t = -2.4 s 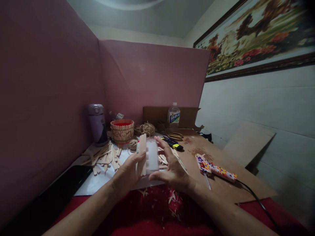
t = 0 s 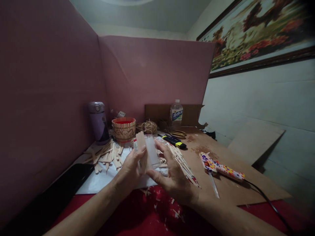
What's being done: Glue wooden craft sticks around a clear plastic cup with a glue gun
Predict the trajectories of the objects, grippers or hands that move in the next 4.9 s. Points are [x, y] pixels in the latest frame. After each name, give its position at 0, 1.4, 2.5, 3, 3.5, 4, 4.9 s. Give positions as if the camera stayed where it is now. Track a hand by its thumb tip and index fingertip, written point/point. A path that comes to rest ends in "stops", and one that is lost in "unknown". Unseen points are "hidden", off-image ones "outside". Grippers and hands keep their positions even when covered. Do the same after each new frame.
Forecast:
clear plastic cup with glued craft sticks: [147, 153] [139, 150] [141, 152] [142, 152] [141, 152] [141, 152] [147, 157]
floral patterned glue gun: [218, 168] [218, 168] [218, 168] [218, 168] [218, 168] [215, 165] [202, 170]
wooden craft stick: hidden hidden [175, 163] [171, 160] [159, 174] stops
left hand: [147, 147]/[152, 140] [145, 146]/[143, 141] [146, 147]/[143, 142] [147, 148]/[145, 142] [147, 147]/[145, 143] [148, 147]/[146, 143] [148, 148]/[153, 152]
right hand: [149, 171]/[154, 142] [179, 161]/[180, 164] [176, 157]/[177, 155] [173, 153]/[175, 157] [175, 156]/[175, 161] [219, 170]/[208, 157] [203, 184]/[214, 189]

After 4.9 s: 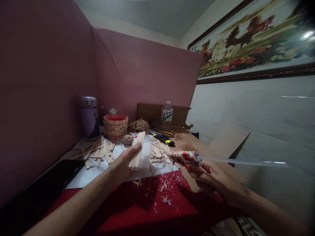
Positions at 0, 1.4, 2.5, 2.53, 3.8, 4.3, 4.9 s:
floral patterned glue gun: [188, 160] [165, 168] [165, 165] [165, 165] [169, 159] [169, 158] [171, 155]
left hand: [142, 143]/[146, 147] [143, 144]/[151, 151] [146, 146]/[152, 150] [146, 146]/[152, 149] [148, 147]/[153, 148] stops
right hand: [188, 172]/[195, 176] [163, 180]/[175, 190] [161, 177]/[163, 184] [161, 177]/[163, 184] [164, 172]/[166, 180] [165, 169]/[170, 178] [166, 166]/[169, 175]

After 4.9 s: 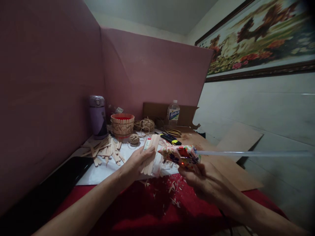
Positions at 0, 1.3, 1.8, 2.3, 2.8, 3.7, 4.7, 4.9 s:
floral patterned glue gun: [183, 156] [185, 151] [186, 150] [187, 148] [188, 146] [187, 149] [187, 156] [191, 154]
left hand: [156, 148]/[161, 147] [157, 149]/[161, 149] [157, 150]/[162, 149] [158, 149]/[163, 149] [157, 149]/[162, 150] [156, 150]/[163, 153] [157, 148]/[161, 150] [155, 147]/[162, 154]
right hand: [177, 167]/[179, 177] [180, 163]/[194, 174] [181, 162]/[195, 171] [182, 158]/[193, 169] [183, 157]/[190, 168] [182, 161]/[195, 171] [181, 169]/[192, 182] [185, 165]/[196, 183]

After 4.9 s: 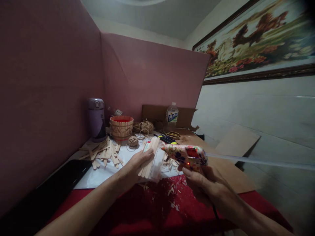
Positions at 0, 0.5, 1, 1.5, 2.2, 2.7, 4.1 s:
clear plastic cup with glued craft sticks: [152, 159] [151, 158] [149, 156] [143, 149] [139, 146] [139, 147] [146, 153]
floral patterned glue gun: [188, 156] [205, 141] [209, 160] [210, 165] stops
wooden craft stick: hidden hidden hidden hidden hidden [161, 148] [155, 153]
left hand: [153, 150]/[161, 156] [152, 149]/[159, 157] [151, 147]/[156, 151] [144, 140]/[146, 135] [141, 137]/[145, 135] [143, 139]/[144, 137] [149, 142]/[156, 147]
right hand: [183, 167]/[195, 186] [196, 151]/[205, 167] [213, 163]/[206, 156] [189, 158]/[187, 162] [160, 154]/[161, 154] [165, 151]/[164, 154] [155, 141]/[159, 133]

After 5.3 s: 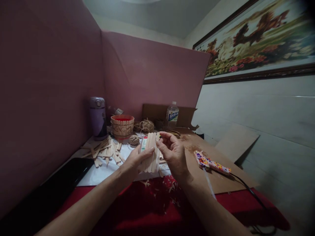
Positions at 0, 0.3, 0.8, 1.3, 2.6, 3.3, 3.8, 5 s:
clear plastic cup with glued craft sticks: [150, 153] [150, 153] [145, 148] [143, 145] [152, 159] [153, 160] [154, 161] [158, 155]
wooden craft stick: [156, 153] [155, 153] [149, 146] [146, 144] [156, 160] [157, 161] [159, 162] [161, 155]
left hand: [156, 146]/[157, 141] [157, 147]/[157, 142] [147, 140]/[152, 141] [148, 141]/[149, 137] [158, 157]/[157, 144] [160, 157]/[158, 144] [161, 158]/[159, 145] [159, 164]/[163, 146]
right hand: [157, 141]/[160, 134] [156, 142]/[159, 136] [151, 162]/[152, 145] [151, 160]/[147, 151] [164, 145]/[162, 146] [162, 146]/[164, 152] [159, 150]/[158, 152] [161, 145]/[162, 149]

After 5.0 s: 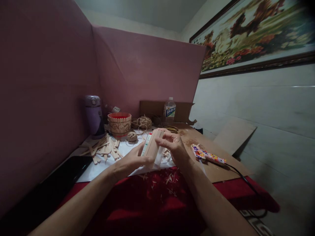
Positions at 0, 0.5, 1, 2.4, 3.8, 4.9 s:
clear plastic cup with glued craft sticks: [153, 149] [146, 142] [144, 141] [132, 144] [134, 147] [135, 146]
wooden craft stick: [157, 149] [149, 141] [147, 139] [137, 145] [139, 147] [140, 147]
left hand: [154, 158]/[159, 140] [150, 145]/[153, 136] [149, 141]/[149, 135] [137, 150]/[132, 139] [139, 153]/[139, 138] [139, 153]/[137, 139]
right hand: [156, 139]/[157, 143] [157, 139]/[157, 138] [152, 146]/[151, 146] [155, 143]/[153, 145] [148, 144]/[137, 134] [150, 145]/[140, 133]

